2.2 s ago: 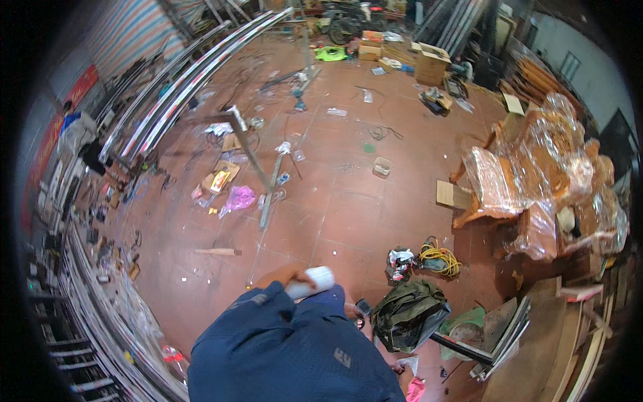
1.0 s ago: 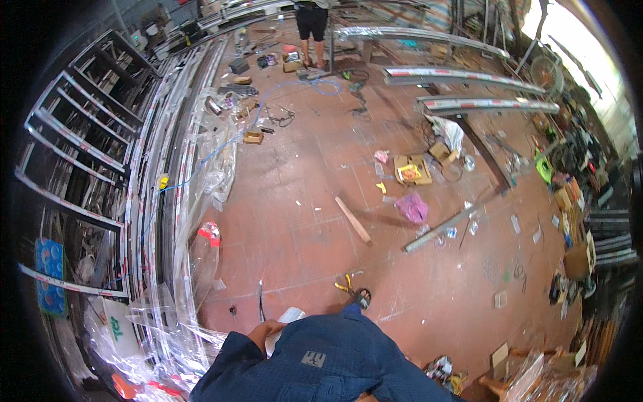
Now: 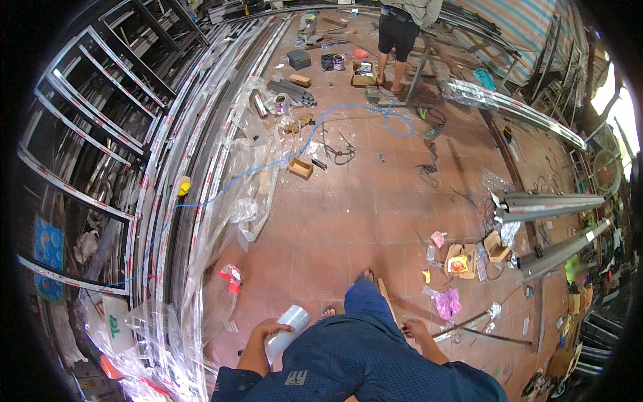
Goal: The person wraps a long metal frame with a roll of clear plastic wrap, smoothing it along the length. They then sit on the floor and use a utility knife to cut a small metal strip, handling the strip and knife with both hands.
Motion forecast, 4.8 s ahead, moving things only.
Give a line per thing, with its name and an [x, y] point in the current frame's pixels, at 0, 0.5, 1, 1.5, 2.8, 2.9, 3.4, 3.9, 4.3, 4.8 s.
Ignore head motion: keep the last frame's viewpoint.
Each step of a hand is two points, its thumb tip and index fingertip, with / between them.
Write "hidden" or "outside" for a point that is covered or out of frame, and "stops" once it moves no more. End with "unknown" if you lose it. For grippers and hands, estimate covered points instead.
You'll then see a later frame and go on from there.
roll of clear plastic wrap: [286, 331] [295, 237] [294, 152] [308, 97] [299, 57] [299, 58] [305, 33] [297, 30] [293, 27] [290, 26]
left hand: [295, 330]/[292, 327] [296, 228]/[299, 240] [297, 141]/[297, 154] [309, 91]/[310, 104] [297, 51]/[296, 63] [296, 52]/[296, 64] [306, 27]/[303, 37] [296, 26]/[296, 34] [293, 23]/[291, 30] [290, 23]/[292, 29]
right hand: [403, 321]/[403, 324] [424, 189]/[424, 196] [396, 164]/[396, 168] [397, 107]/[397, 112] [361, 43]/[359, 46] [362, 44]/[359, 45] [366, 26]/[364, 28] [351, 29]/[351, 30] [342, 19]/[342, 21] [333, 24]/[334, 26]

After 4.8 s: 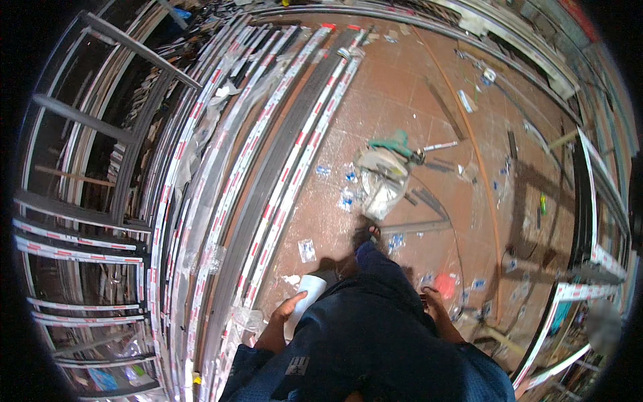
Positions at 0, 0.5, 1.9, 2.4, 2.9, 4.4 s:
roll of clear plastic wrap: [306, 297] [283, 243] [325, 59] [348, 28] [368, 10] outside
left hand: [305, 292]/[310, 296] [277, 238]/[277, 236] [328, 55]/[321, 69] [353, 19]/[348, 30] [363, 3]/[359, 13] outside
right hand: [424, 287]/[422, 289] [411, 172]/[409, 174] [432, 40]/[431, 40] [432, 54]/[431, 56] outside/[432, 0] outside/[297, 0]

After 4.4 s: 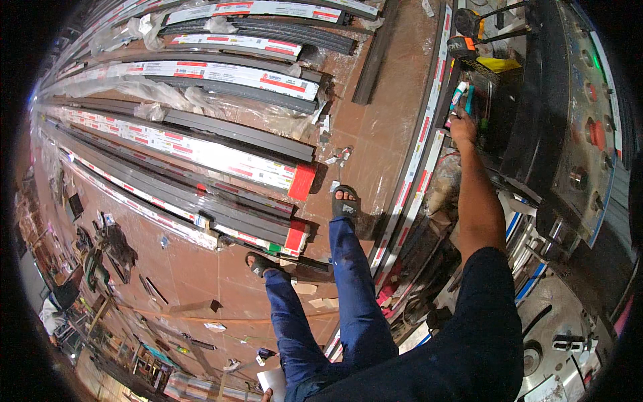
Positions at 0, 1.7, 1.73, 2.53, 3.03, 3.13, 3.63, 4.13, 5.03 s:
roll of clear plastic wrap: [272, 384] [290, 372] [290, 373] [255, 376] [231, 372] [216, 369] [164, 344] [136, 337] [113, 318]
teal utility knife handle: [468, 103] outside outside [164, 388] [133, 365] [121, 357] [89, 335] [77, 324] [52, 290]
left hand: [270, 376]/[279, 373] [277, 375]/[289, 363] [277, 375]/[289, 363] [241, 377]/[253, 367] [219, 370]/[232, 364] [205, 368]/[218, 361] [158, 346]/[166, 339] [127, 333]/[137, 329] [106, 316]/[118, 313]
right hand: [451, 111]/[454, 108] outside outside [162, 391]/[166, 385] [131, 367]/[133, 360] [121, 360]/[123, 355] [87, 334]/[91, 334] [74, 322]/[78, 321] [46, 276]/[51, 284]

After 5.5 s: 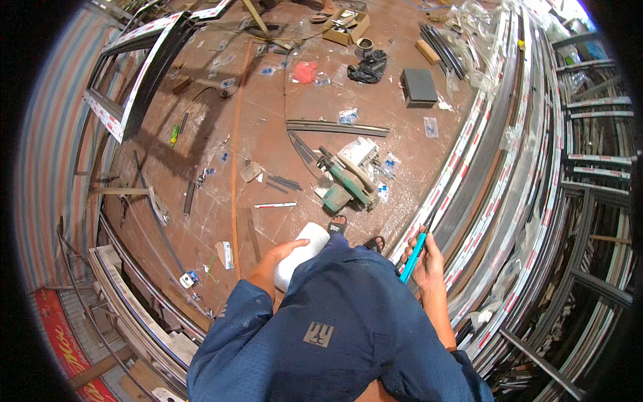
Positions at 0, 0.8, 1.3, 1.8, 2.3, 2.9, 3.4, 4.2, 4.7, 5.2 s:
roll of clear plastic wrap: [302, 253] [293, 244] [290, 244] [294, 241] [298, 243] [296, 242] [309, 239] [391, 152] [389, 88] [391, 53]
teal utility knife handle: [413, 257] [398, 252] [391, 249] [409, 236] [421, 250] [418, 229] [438, 200] [499, 100] [473, 45] [433, 5]
left hand: [309, 241]/[304, 250] [299, 232]/[298, 244] [297, 231]/[296, 244] [302, 229]/[301, 241] [307, 231]/[307, 244] [303, 228]/[304, 242] [316, 224]/[313, 238] [388, 136]/[389, 151] [391, 76]/[387, 95] [386, 44]/[385, 59]
right hand: [434, 233]/[422, 230] [413, 237]/[394, 249] [393, 243]/[395, 237] [415, 236]/[404, 238] [437, 237]/[418, 256] [421, 230]/[416, 227] [451, 192]/[436, 206] [503, 101]/[495, 103] [477, 42]/[471, 48] [435, 5]/[433, 8]

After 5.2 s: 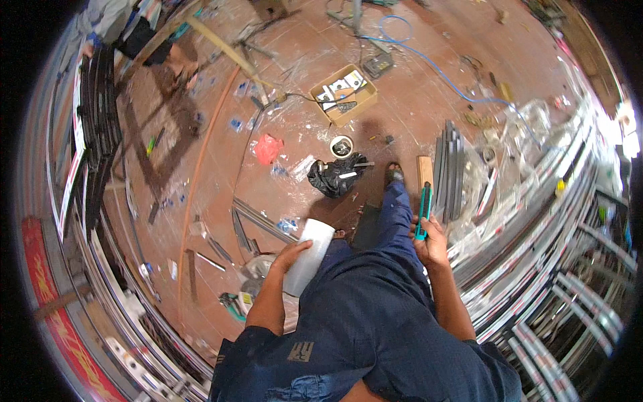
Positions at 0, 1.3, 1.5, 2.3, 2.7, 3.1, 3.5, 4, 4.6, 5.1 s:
roll of clear plastic wrap: [308, 255] [350, 182] stops
teal utility knife handle: [424, 211] [348, 116] [337, 137] [325, 163] [311, 162] [371, 186] [369, 190] [365, 194] stops
knife blade with black holder: hidden hidden hidden [346, 168] [357, 152] [364, 140] [361, 141] stops
left hand: [310, 241]/[309, 244] [363, 183]/[353, 174] [338, 146]/[345, 147] [315, 154]/[320, 148] [314, 160]/[319, 161] [373, 191]/[370, 188] [370, 195]/[368, 193] [340, 177]/[341, 176] [341, 179]/[340, 179] [339, 174]/[336, 174]
right hand: [425, 218]/[422, 213] [356, 115]/[351, 118] [345, 137]/[344, 143] [344, 164]/[340, 163] [356, 150]/[356, 154] [365, 134]/[363, 141] [364, 136]/[362, 144] [361, 140]/[359, 148] stops

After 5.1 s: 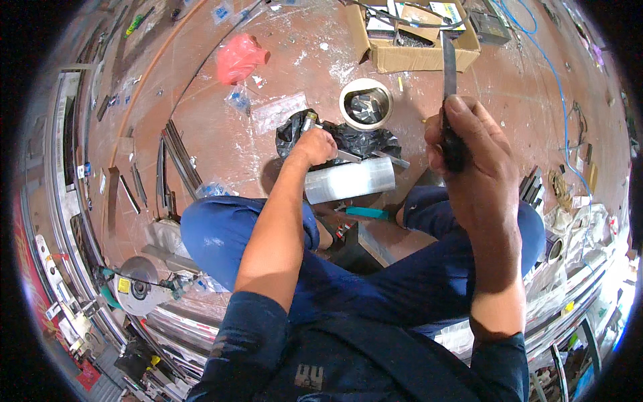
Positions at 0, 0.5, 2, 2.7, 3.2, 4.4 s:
knife blade with black holder: [450, 100] [408, 113] [387, 119] [377, 116] [379, 114] [380, 124]
small metal strip: [346, 156] [326, 197] [279, 189] [283, 208] [306, 180] [304, 210]
left hand: [335, 153]/[331, 151] [334, 121]/[337, 122] [323, 103]/[343, 96] [332, 108]/[339, 83] [352, 119]/[339, 73] [353, 120]/[345, 85]
right hand: [458, 99]/[437, 117] [408, 129]/[403, 133] [387, 138]/[391, 144] [385, 140]/[379, 136] [382, 141]/[378, 136] [387, 134]/[380, 151]

